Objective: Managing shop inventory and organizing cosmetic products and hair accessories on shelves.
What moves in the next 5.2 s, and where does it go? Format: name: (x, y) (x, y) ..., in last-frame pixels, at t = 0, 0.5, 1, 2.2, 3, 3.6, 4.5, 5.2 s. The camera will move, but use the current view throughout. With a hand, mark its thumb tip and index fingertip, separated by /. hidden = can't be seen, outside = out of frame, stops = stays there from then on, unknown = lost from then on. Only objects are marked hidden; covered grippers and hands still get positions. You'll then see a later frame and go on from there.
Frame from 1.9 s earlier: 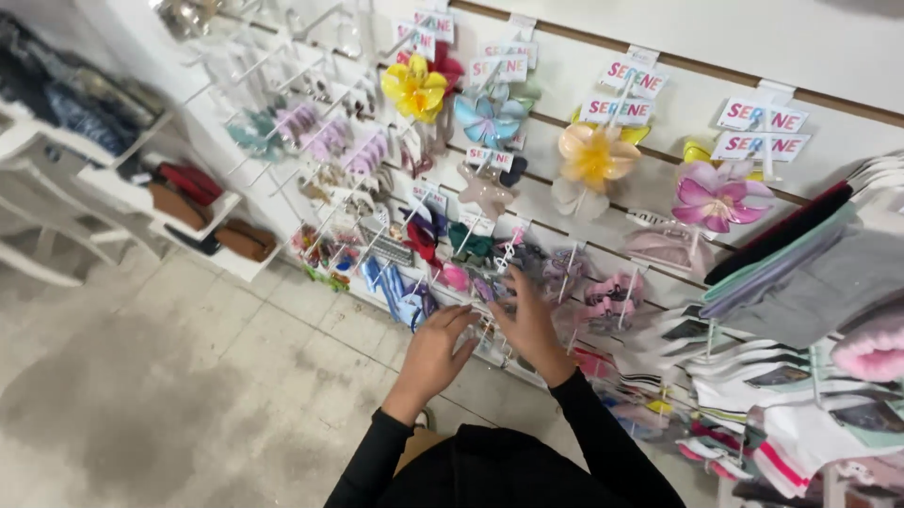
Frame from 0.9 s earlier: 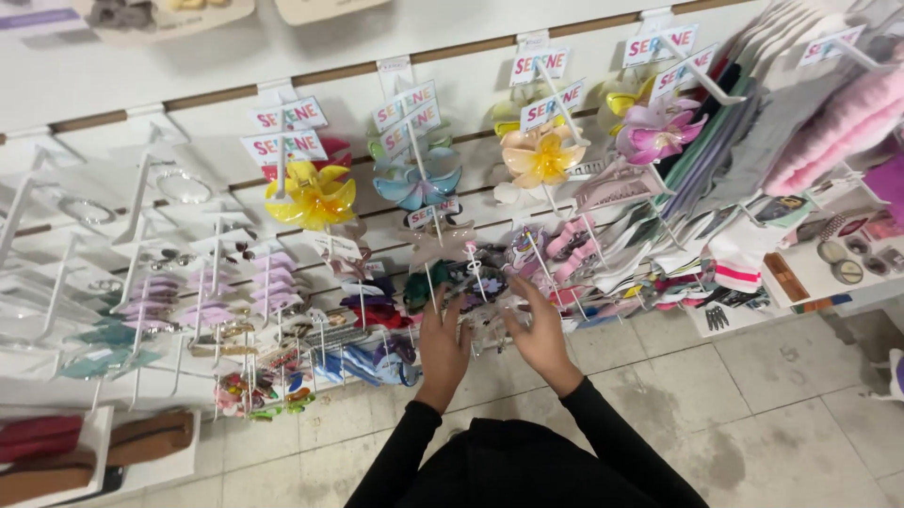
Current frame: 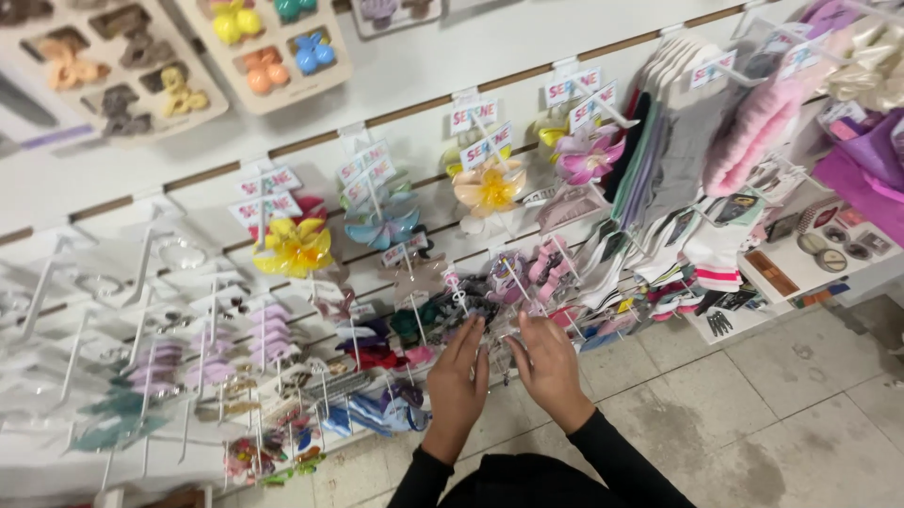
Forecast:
left hand: (483, 349)/(484, 321) (642, 337)/(642, 290) outside outside outside outside outside outside
right hand: (508, 340)/(520, 311) (664, 349)/(773, 327) (902, 426)/outside outside outside outside outside outside

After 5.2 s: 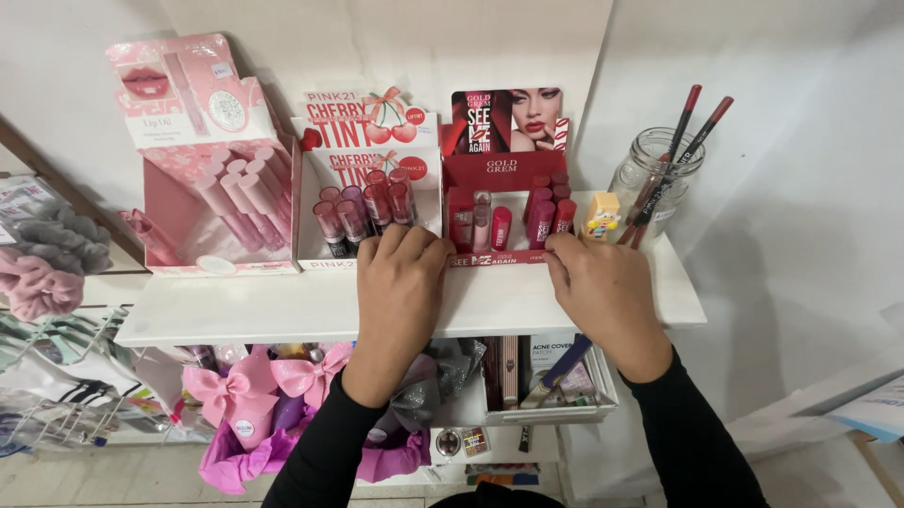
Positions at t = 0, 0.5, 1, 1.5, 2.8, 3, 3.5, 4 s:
red lip tint tube: (401, 203) (401, 203) hidden hidden (390, 214) (398, 209) (408, 212) (427, 230)
left hand: (448, 253)/(447, 257) (383, 283)/(388, 284) (303, 249)/(300, 217) (324, 226)/(345, 209) (382, 225)/(390, 174) (390, 233)/(389, 172) (397, 236)/(399, 173) (397, 238)/(395, 174)
right hand: (551, 257)/(551, 250) (513, 267)/(513, 263) (371, 246)/(372, 217) (357, 243)/(372, 238) (398, 193)/(390, 174) (392, 204)/(401, 188) (402, 206)/(403, 191) (421, 218)/(420, 213)

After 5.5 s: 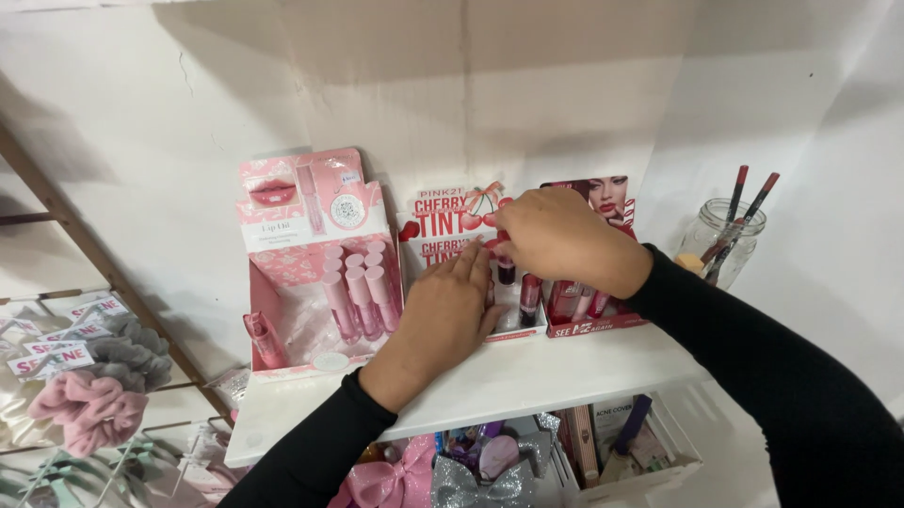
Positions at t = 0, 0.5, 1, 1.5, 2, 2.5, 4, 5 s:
red lip tint tube: (504, 264) (518, 279) hidden hidden hidden hidden hidden hidden
red lip tint tube: hidden (487, 293) (489, 287) (514, 299) (513, 311) stops
left hand: (499, 312)/(482, 251) (486, 323)/(484, 250) (478, 330)/(483, 249) (478, 325)/(483, 249) (477, 316)/(481, 249) (477, 322)/(480, 249) (469, 271)/(480, 258) (466, 272)/(476, 252)
right hand: (503, 249)/(512, 240) (514, 276)/(520, 265) (486, 303)/(506, 289) (517, 296)/(520, 287) (483, 292)/(495, 274) (506, 256)/(518, 244) (504, 274)/(507, 267) (495, 289)/(490, 274)

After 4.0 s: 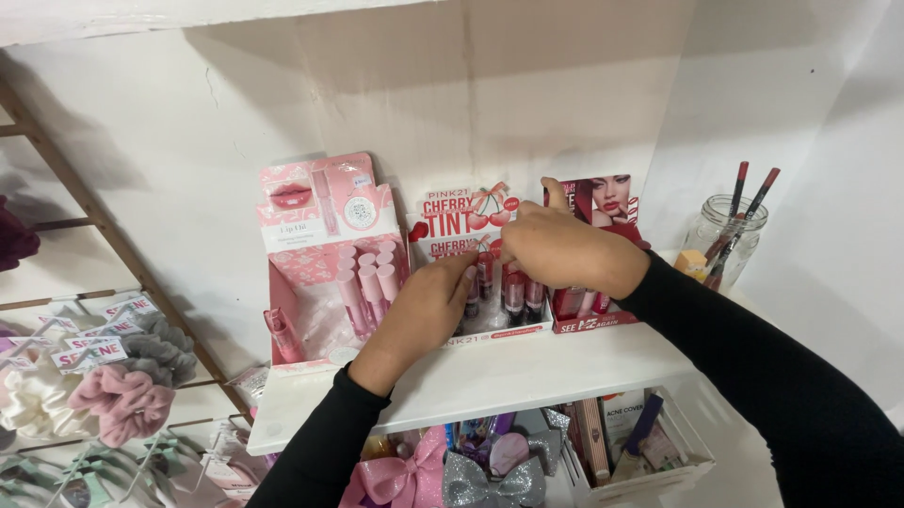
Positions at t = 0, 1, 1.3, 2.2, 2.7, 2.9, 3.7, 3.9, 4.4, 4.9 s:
pink lip tint tube: hidden hidden hidden hidden hidden hidden (453, 302) (461, 299) (468, 294) (471, 302)
left hand: (473, 269)/(485, 256) (471, 269)/(481, 251) (462, 272)/(480, 246) (484, 258)/(486, 242) (480, 251)/(487, 243) (471, 246)/(485, 256) (432, 231)/(457, 221) (457, 240)/(460, 234) (446, 242)/(458, 238) (444, 242)/(455, 234)
right hand: (510, 272)/(512, 266) (500, 287)/(496, 273) (487, 289)/(483, 270) (496, 291)/(502, 276) (497, 296)/(499, 282) (491, 298)/(505, 276) (449, 304)/(451, 279) (454, 298)/(462, 284) (469, 294)/(476, 275) (471, 302)/(476, 282)

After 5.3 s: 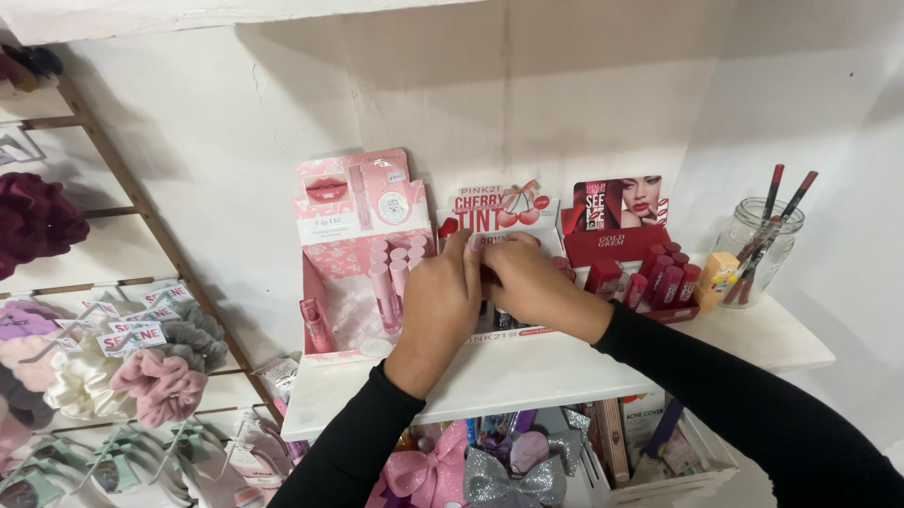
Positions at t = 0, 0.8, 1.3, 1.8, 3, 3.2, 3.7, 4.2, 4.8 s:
left hand: (478, 240)/(474, 240) (485, 263)/(483, 291) (482, 260)/(482, 286) (517, 276)/(526, 261) (603, 413)/(609, 351) (663, 459)/(664, 417) outside outside unknown
right hand: (482, 287)/(485, 277) (495, 268)/(495, 269) (490, 269)/(495, 274) (538, 321)/(529, 279) (632, 406)/(628, 359) (661, 444)/(658, 385) outside outside unknown

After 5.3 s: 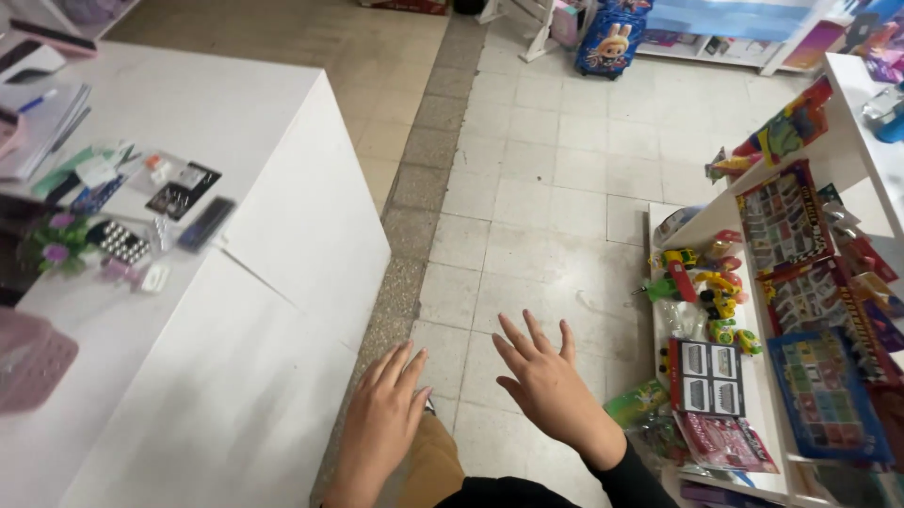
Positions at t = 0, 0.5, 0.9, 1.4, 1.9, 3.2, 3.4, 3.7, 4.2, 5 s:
left hand: (428, 387)/(423, 349) (379, 229)/(382, 203) (397, 117)/(397, 101) (367, 14)/outside outside outside outside outside outside outside
right hand: (501, 378)/(495, 338) (439, 217)/(440, 181) (450, 114)/(448, 86) outside outside outside outside outside outside outside

